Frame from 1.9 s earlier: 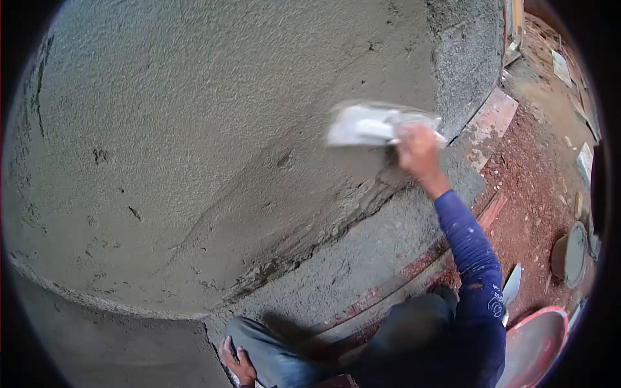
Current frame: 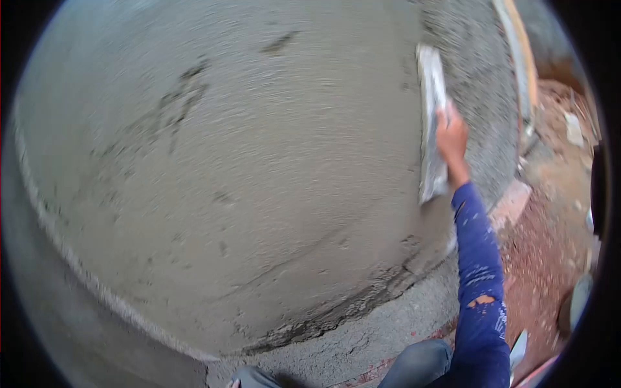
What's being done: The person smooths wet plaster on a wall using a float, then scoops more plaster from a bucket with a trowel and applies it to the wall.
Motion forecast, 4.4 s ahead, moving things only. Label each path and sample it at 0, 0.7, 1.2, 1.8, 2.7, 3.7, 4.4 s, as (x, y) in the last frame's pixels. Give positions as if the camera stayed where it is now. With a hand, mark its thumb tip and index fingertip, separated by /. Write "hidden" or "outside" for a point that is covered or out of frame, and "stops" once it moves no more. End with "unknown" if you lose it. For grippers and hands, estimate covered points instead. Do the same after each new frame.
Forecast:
white rectangular plastering float: hidden (319, 279) (392, 244) (194, 318) outside outside outside

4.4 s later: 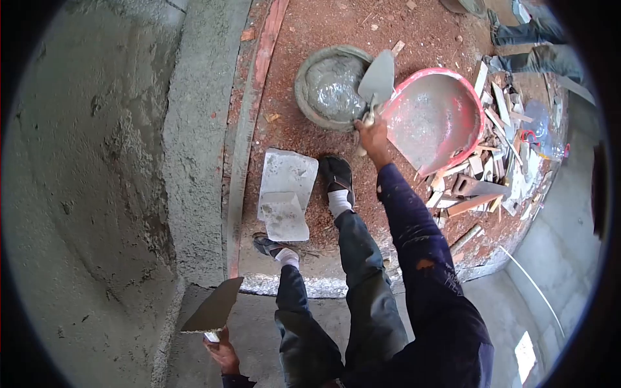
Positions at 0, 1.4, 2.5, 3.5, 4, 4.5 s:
white rectangular plastering float: (213, 308) (231, 342) hidden (263, 331) (251, 360) (232, 386)
pointed trowel with wooden handle: (376, 85) (343, 122) outside (342, 105) (347, 206) outside
round grey bucket of plaster: (336, 88) (348, 86) stops
left hand: (223, 327)/(218, 322) (246, 350)/(238, 346) outside/(223, 387) (274, 346)/(267, 343) (263, 364)/(255, 361) outside/(233, 383)
right hand: (357, 120)/(371, 114) (363, 179)/(353, 184) outside (342, 136)/(343, 142) (363, 288)/(341, 273) outside

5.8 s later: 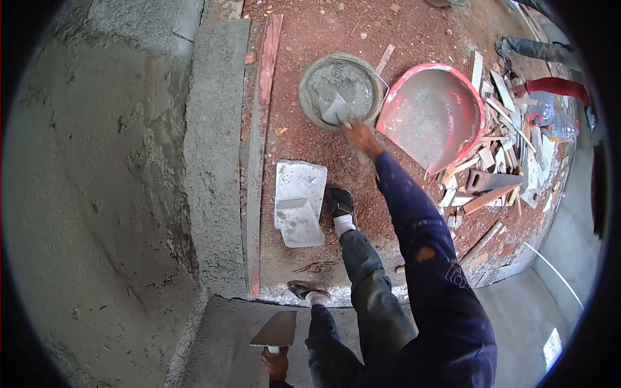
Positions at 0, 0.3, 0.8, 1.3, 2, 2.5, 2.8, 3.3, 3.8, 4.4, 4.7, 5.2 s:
white rectangular plastering float: (275, 332) (282, 328) (263, 363) (266, 367) (290, 334) (278, 343) (258, 364) (253, 364) (249, 364) (270, 329) (286, 328) (267, 340)
pointed trowel with wooden handle: (337, 111) (347, 103) (524, 264) (164, 357) (338, 102) (335, 78) (475, 243) outside (293, 262) (352, 101) (349, 111) (348, 59)
left hand: (285, 344)/(274, 346) (288, 340)/(281, 339) (276, 369)/(269, 365) (274, 369)/(268, 365) (301, 345)/(289, 344) (289, 350)/(280, 344) (273, 371)/(265, 363) (258, 380)/(251, 376) (258, 368)/(257, 362) (278, 340)/(274, 343) (296, 338)/(292, 338) (277, 351)/(272, 346)
right hand: (339, 129)/(343, 130) (350, 137)/(358, 130) outside (217, 386)/(200, 381) (340, 117)/(342, 116) (342, 127)/(345, 111) outside outside (293, 329)/(297, 316) (348, 116)/(357, 117) (358, 142)/(362, 139) (384, 191)/(353, 158)

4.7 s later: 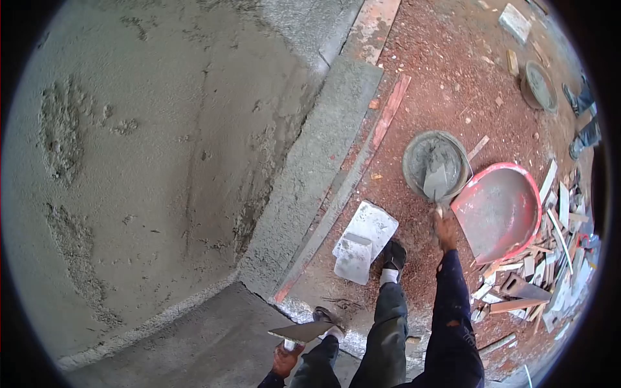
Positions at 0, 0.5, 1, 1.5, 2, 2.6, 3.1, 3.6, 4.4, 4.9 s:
white rectangular plastering float: (301, 333) (279, 334) (229, 343) (276, 335) (308, 328) (248, 343) (244, 350) (284, 320) (282, 309) (322, 196)
pointed trowel with wooden handle: (436, 183) (459, 155) (112, 139) (435, 192) (429, 178) hidden (300, 310) (425, 180) stops
left hand: (304, 344)/(300, 344) (281, 347)/(279, 342) (236, 356)/(233, 351) (278, 349)/(267, 346) (305, 348)/(298, 343) (253, 354)/(249, 344) (254, 361)/(252, 355) (282, 344)/(280, 343) (248, 380)/(242, 367) (261, 363)/(260, 353)
right hand: (433, 211)/(437, 210) (448, 236)/(438, 212) (138, 231)/(142, 211) (428, 223)/(430, 225) (426, 207)/(429, 206) unknown

